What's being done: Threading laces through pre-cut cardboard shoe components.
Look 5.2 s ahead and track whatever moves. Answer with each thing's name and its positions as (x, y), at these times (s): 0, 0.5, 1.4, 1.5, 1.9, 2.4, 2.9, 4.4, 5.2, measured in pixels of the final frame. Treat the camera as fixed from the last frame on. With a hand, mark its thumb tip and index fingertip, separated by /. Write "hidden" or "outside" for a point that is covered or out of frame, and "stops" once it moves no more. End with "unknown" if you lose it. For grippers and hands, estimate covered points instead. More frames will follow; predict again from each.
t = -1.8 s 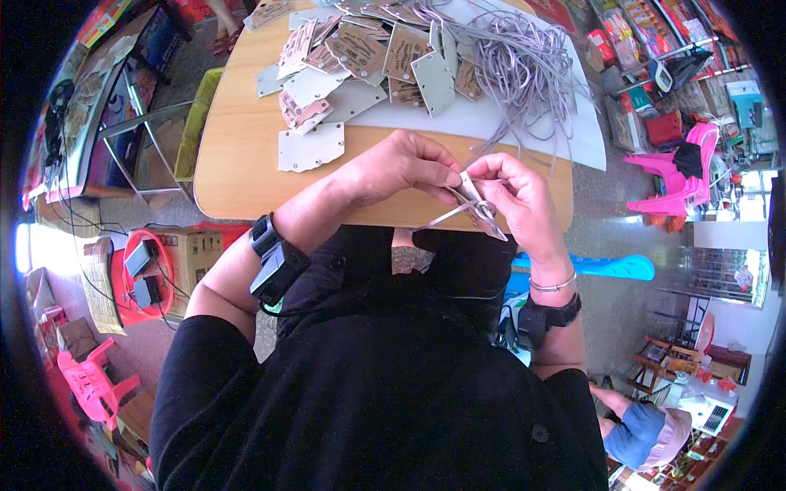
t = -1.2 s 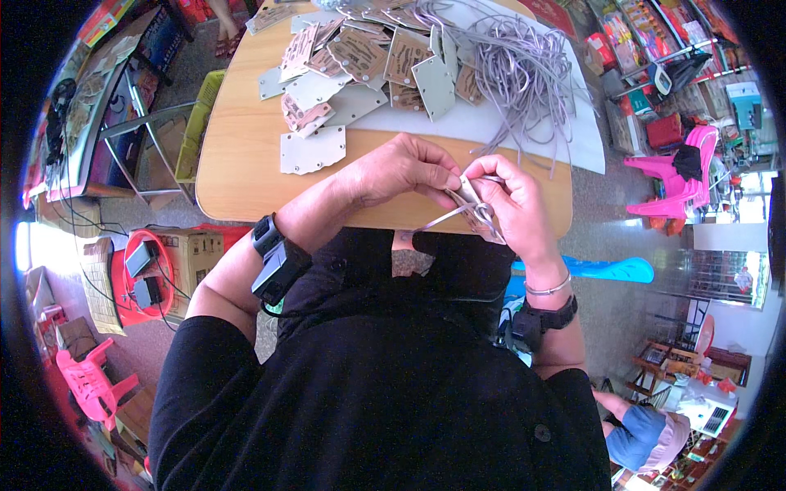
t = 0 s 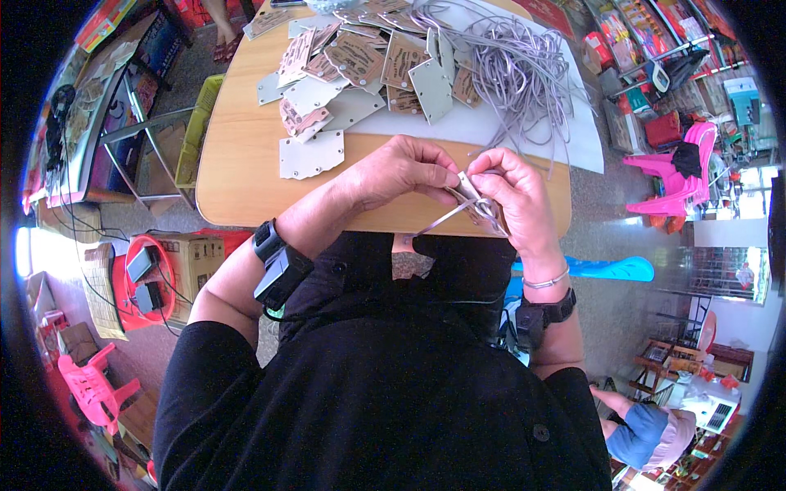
brown printed cardboard shoe piece: (479, 205) (473, 192) (468, 189) (468, 187) (468, 179) (468, 179) (452, 172) hidden hidden
lavender lace: (456, 211) (458, 203) (456, 200) (456, 198) (458, 193) (461, 190) (457, 199) (410, 209) (428, 231)
left hand: (452, 177)/(457, 180) (452, 171)/(455, 172) (450, 164)/(454, 166) (449, 161)/(454, 163) (447, 157)/(452, 159) (448, 158)/(454, 158) (448, 155)/(452, 155) (414, 150)/(419, 152) (406, 135)/(416, 137)
right hand: (478, 174)/(474, 171) (479, 167)/(474, 168) (467, 169)/(462, 172) (467, 165)/(463, 165) (471, 159)/(468, 158) (470, 152)/(471, 145) (467, 156)/(470, 154) (432, 166)/(440, 168) (424, 157)/(432, 157)

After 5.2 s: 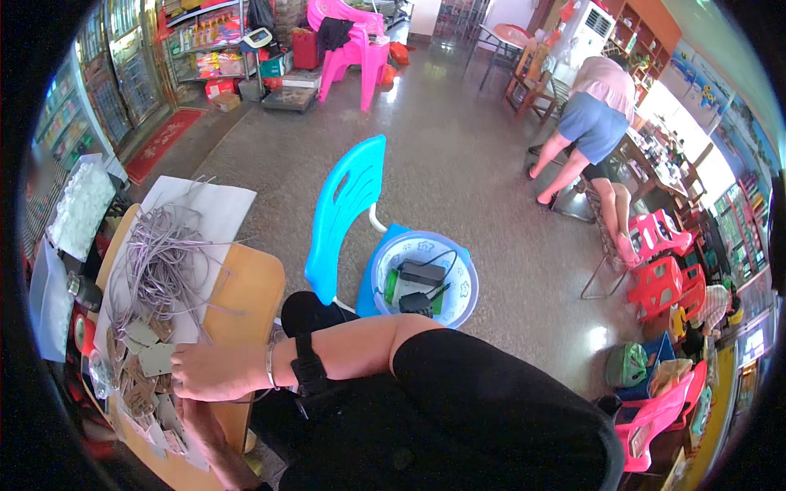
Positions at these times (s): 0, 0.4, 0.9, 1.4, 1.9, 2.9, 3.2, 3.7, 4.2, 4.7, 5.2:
brown printed cardboard shoe piece: hidden hidden hidden hidden (216, 370) (216, 367) (219, 363) (211, 359) (206, 375) (202, 373) (198, 373)
lavender lace: (252, 401) (249, 408) (238, 412) (197, 389) (151, 355) (227, 326) (192, 327) (208, 357) (198, 367) (195, 370) (193, 372)
left hand: (190, 387)/(193, 377) (189, 398)/(185, 376) (188, 397)/(185, 374) (189, 384)/(189, 368) (190, 376)/(197, 372) (213, 372)/(204, 374) (213, 373)/(203, 374) (204, 372)/(198, 369) (199, 375)/(195, 378) stops
right hand: (195, 393)/(197, 385) (193, 403)/(195, 396) (196, 385)/(194, 376) (181, 398)/(185, 388) (106, 307)/(97, 299) (194, 333)/(194, 343) (183, 330)/(180, 337) (198, 356)/(205, 358) (201, 373)/(213, 370) (196, 375)/(204, 370) (192, 374)/(200, 369)

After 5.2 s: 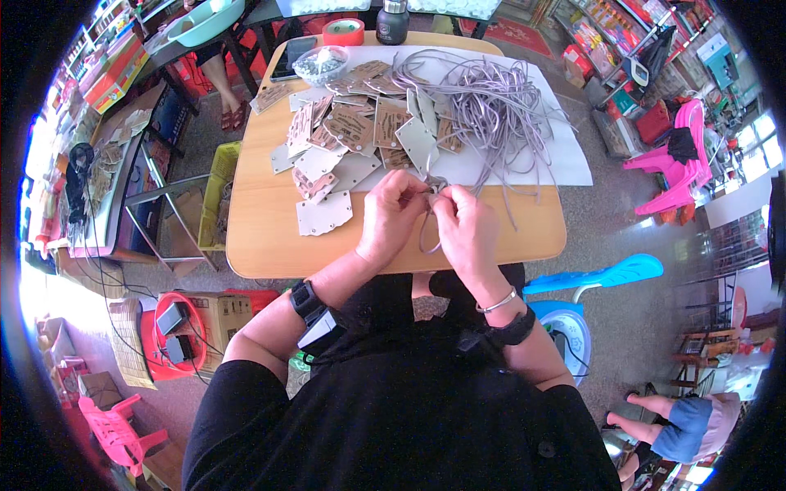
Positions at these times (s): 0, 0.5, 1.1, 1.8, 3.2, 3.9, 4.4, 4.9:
brown printed cardboard shoe piece: (431, 196) (432, 198) (433, 201) (432, 203) (434, 202) (448, 214) (452, 241) (469, 258)
lavender lace: (432, 191) (432, 193) (434, 191) (436, 192) (437, 198) (453, 196) (450, 220) (461, 234)
left hand: (423, 198)/(418, 191) (423, 196)/(420, 191) (423, 194)/(420, 188) (421, 191)/(421, 181) (424, 194)/(423, 189) (433, 197)/(430, 192) (438, 192)/(445, 204) (454, 228)/(468, 228)
right hand: (437, 194)/(443, 201) (437, 194)/(435, 211) (437, 195)/(448, 189) (447, 199)/(450, 197) (438, 182)/(445, 178) (465, 216)/(473, 211) (467, 263)/(483, 263) (480, 274)/(495, 271)

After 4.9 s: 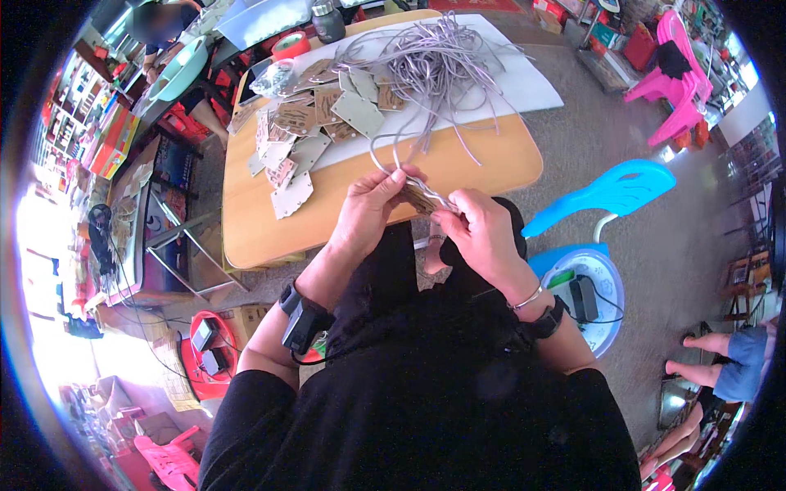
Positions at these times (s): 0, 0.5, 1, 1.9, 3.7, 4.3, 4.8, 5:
brown printed cardboard shoe piece: (424, 200) (423, 214) (423, 207) (421, 212) (390, 263) (393, 249) (367, 315) (389, 291)
lavender lace: (408, 178) (414, 193) (409, 192) (402, 190) (377, 232) (370, 212) (417, 278) (428, 255)
left hand: (399, 174)/(417, 172) (399, 174)/(415, 179) (385, 174)/(399, 173) (388, 186)/(404, 181) (372, 226)/(387, 223) (362, 209)/(374, 209) (409, 286)/(417, 279) (408, 268)/(420, 263)
right hand: (439, 214)/(455, 207) (432, 238)/(451, 234) (431, 227)/(453, 213) (432, 230)/(450, 219) (417, 260)/(421, 261) (420, 272)/(433, 267) (431, 274)/(430, 263) (452, 246)/(439, 241)

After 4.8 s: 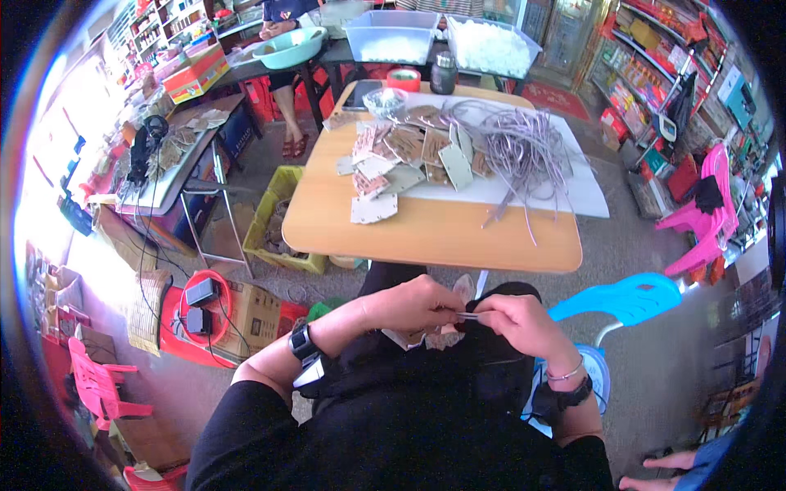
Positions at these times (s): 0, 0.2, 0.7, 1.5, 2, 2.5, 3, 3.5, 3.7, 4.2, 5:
brown printed cardboard shoe piece: (408, 334) (437, 319) (444, 289) (449, 297) (452, 302) (456, 295) (457, 300) (459, 300) (453, 299) (455, 298) (446, 292)
lavender lace: (467, 315) (483, 298) (471, 265) (477, 279) (471, 275) (468, 271) (476, 275) (481, 268) (465, 299) (480, 278) (482, 268)
left hand: (457, 320)/(464, 317) (464, 304)/(470, 305) (458, 267)/(472, 271) (468, 287)/(475, 279) (472, 275)/(476, 275) (466, 272)/(470, 271) (466, 271)/(477, 272) (474, 269)/(482, 264) (473, 271)/(475, 264) (474, 267)/(475, 270) (469, 269)/(469, 266)
right hand: (482, 314)/(481, 307) (506, 297)/(498, 289) (494, 277)/(493, 273) (484, 286)/(485, 280) (486, 282)/(485, 279) (480, 281)/(486, 276) (484, 282)/(489, 273) (482, 277)/(491, 270) (478, 282)/(486, 277) (483, 276)/(486, 275) (505, 270)/(503, 286)

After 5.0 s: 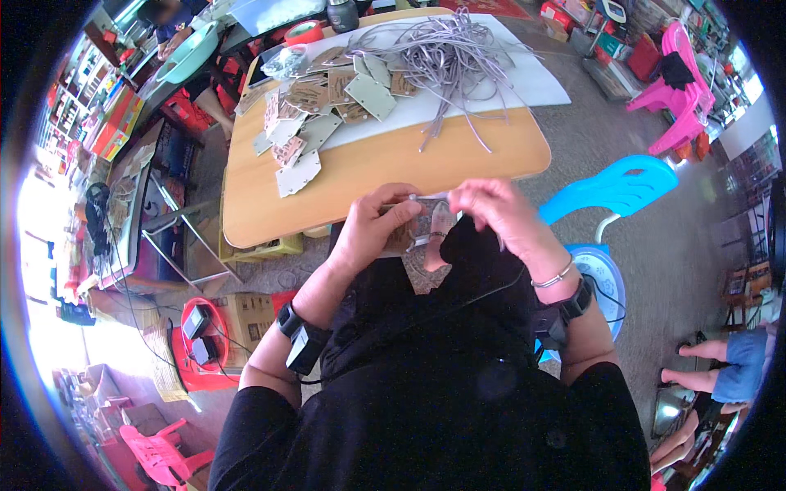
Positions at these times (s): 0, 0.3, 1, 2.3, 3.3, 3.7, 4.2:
brown printed cardboard shoe piece: (399, 237) (406, 246) (423, 258) (365, 198) hidden hidden hidden
lavender lace: (430, 199) (444, 191) (437, 204) (328, 166) hidden hidden hidden
grey-faced cardboard shoe piece: (370, 96) (370, 96) (370, 96) (370, 96) (370, 96) (370, 96) (388, 109)
left hand: (415, 205)/(417, 199) (420, 194)/(436, 211) (427, 206)/(451, 225) (337, 170)/(354, 173) (201, 161)/(198, 158) (332, 123)/(330, 113) (364, 97)/(365, 86)
right hand: (455, 193)/(459, 212) (464, 147)/(456, 166) (455, 93)/(455, 121) (392, 189)/(402, 193) (406, 156)/(407, 163) (415, 156)/(411, 160) (419, 150)/(414, 145)

